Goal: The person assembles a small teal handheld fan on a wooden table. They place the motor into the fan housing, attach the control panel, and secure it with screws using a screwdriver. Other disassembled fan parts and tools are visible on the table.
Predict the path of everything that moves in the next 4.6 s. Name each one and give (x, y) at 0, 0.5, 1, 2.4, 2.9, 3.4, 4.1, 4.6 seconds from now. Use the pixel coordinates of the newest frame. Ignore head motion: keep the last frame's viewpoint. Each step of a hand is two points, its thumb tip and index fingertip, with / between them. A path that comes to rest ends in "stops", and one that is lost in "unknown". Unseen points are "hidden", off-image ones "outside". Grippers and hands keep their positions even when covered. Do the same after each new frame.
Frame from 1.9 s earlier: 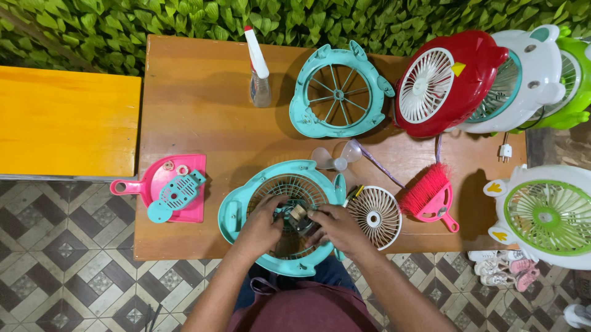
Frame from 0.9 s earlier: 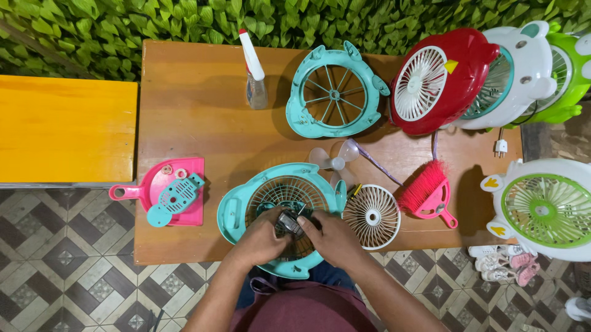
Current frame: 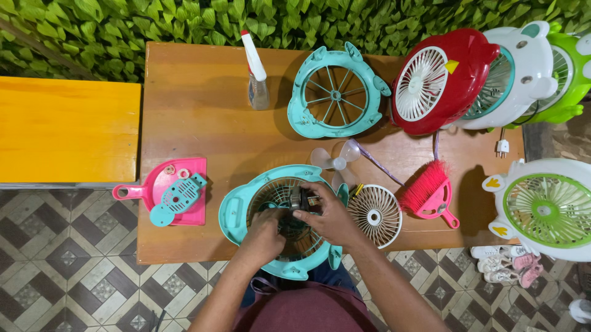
small black fan motor: (301, 198) (288, 215) (290, 213) (287, 217) (291, 217) (298, 216) (299, 212) (300, 211)
left hand: (279, 235)/(284, 212) (270, 229)/(273, 215) (270, 232)/(272, 222) (275, 217)/(273, 213) (277, 228)/(280, 201) (278, 229)/(286, 199) (279, 228)/(283, 204) (283, 228)/(285, 200)
right hand: (295, 214)/(299, 188) (292, 231)/(290, 199) (293, 229)/(291, 199) (295, 231)/(289, 203) (304, 228)/(301, 202) (316, 222)/(310, 207) (309, 215)/(310, 209) (329, 208)/(325, 196)

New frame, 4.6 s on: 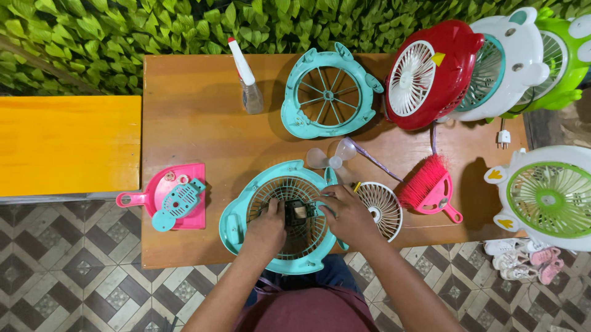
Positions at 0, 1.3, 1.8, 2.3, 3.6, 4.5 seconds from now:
small black fan motor: (295, 213) (293, 218) (283, 217) (275, 219) hidden hidden
teal fan housing with mesh grille: (284, 217) (283, 223) (276, 222) (267, 224) (280, 215) (280, 215)
teal slotted motor cover: (179, 202) (179, 202) (179, 202) (175, 204) (284, 217) (277, 211)
left hand: (278, 230)/(280, 203) (270, 233)/(262, 225) (263, 233)/(260, 231) (176, 224)/(138, 203) (282, 233)/(273, 195) (278, 227)/(267, 187)
right hand: (320, 209)/(317, 197) (304, 224)/(305, 214) (299, 217)/(298, 208) (297, 218)/(294, 207) (415, 207)/(415, 203) (374, 192)/(372, 184)

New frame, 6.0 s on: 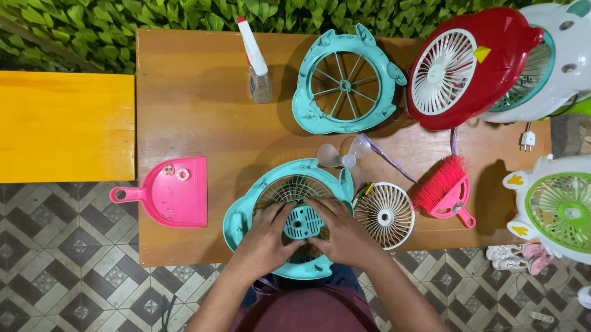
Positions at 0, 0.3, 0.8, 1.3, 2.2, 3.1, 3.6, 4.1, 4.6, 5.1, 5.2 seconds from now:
teal slotted motor cover: (303, 222) (314, 223) (300, 208) (271, 212) (287, 216) (296, 226) (299, 229) (302, 222) (298, 213) (294, 206) (296, 207)
left hand: (303, 245)/(293, 201) (314, 248)/(296, 203) (285, 202)/(300, 186) (250, 200)/(279, 186) (270, 206)/(285, 199) (283, 216)/(300, 210) (294, 220)/(303, 213) (304, 222)/(306, 211) (293, 212)/(300, 206) (276, 208)/(283, 205) (274, 211)/(281, 208)
right hand: (310, 242)/(307, 198) (353, 196)/(320, 189) (316, 207)/(309, 185) (283, 227)/(294, 189) (304, 216)/(303, 208) (310, 226)/(310, 218) (318, 231)/(309, 215) (322, 223)/(312, 208) (310, 214)/(306, 197) (286, 236)/(297, 179) (291, 236)/(300, 182)

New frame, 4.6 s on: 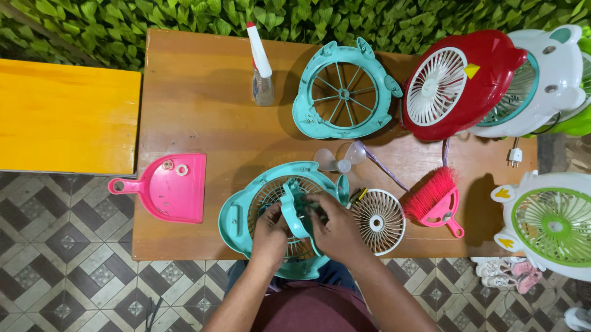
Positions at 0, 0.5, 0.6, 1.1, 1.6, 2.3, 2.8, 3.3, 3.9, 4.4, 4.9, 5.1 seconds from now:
teal slotted motor cover: (296, 211) (294, 204) (295, 205) (297, 213) (295, 211) (297, 216) (314, 222) (325, 224) (325, 237) (305, 231) (308, 219) (319, 209)
left hand: (291, 211)/(298, 205) (275, 206)/(281, 204) (273, 209)/(280, 206) (268, 215)/(280, 215) (295, 225)/(291, 218) (288, 233)/(289, 227) (304, 245)/(297, 233) (322, 245)/(316, 231) (313, 238)/(318, 238) (290, 228)/(300, 232) (242, 217)/(248, 228) (182, 195)/(181, 199)
right hand: (308, 211)/(305, 195) (285, 231)/(298, 177) (290, 231)/(300, 180) (293, 240)/(300, 188) (306, 244)/(304, 202) (299, 241)/(307, 217) (310, 242)/(310, 231) (329, 244)/(328, 233) (326, 244)/(329, 235) (303, 235)/(304, 226) (297, 243)/(306, 214) (303, 230)/(320, 207)

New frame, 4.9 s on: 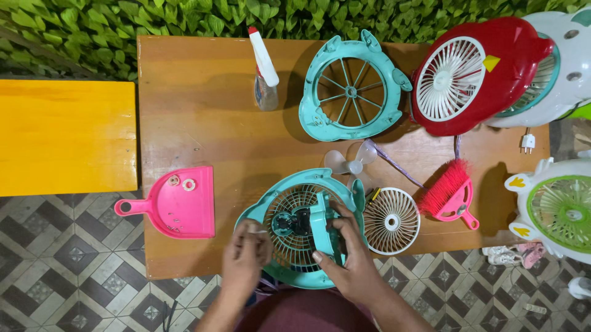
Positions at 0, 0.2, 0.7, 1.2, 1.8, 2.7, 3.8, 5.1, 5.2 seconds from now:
teal slotted motor cover: (325, 228) (334, 215) (340, 215) (342, 215) (345, 218) (350, 215) (369, 181) (351, 191) (351, 191)
left hand: (255, 227)/(262, 238) (190, 208)/(189, 213) (198, 192)/(186, 194) (185, 179)/(174, 174) (190, 152)/(189, 151) (196, 199)/(193, 203) (290, 234)/(285, 224) (286, 239)/(283, 214) (286, 238)/(284, 214)
right hand: (315, 254)/(322, 223) (320, 239)/(335, 214) (326, 235)/(341, 215) (329, 235)/(344, 214) (334, 233)/(350, 213) (336, 234)/(353, 212) (371, 203)/(375, 174) (380, 185)/(382, 184) (380, 185)/(382, 184)

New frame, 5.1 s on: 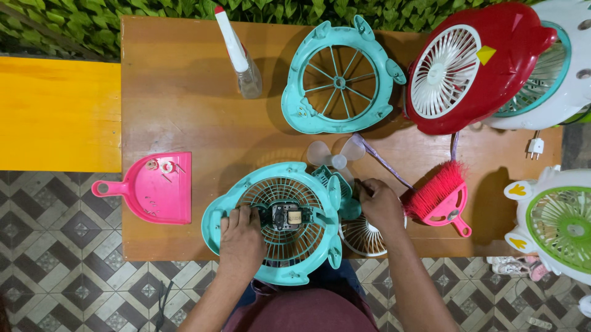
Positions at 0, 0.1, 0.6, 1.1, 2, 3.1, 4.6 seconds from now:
yellow and black screwdriver: hidden hidden hidden hidden (385, 189) (286, 221) (285, 223)
right hand: (359, 187)/(362, 186) (359, 187)/(362, 185) (357, 201)/(360, 186) (354, 198)/(357, 184) (379, 192)/(387, 190) (283, 223)/(286, 214) (282, 226)/(286, 217)

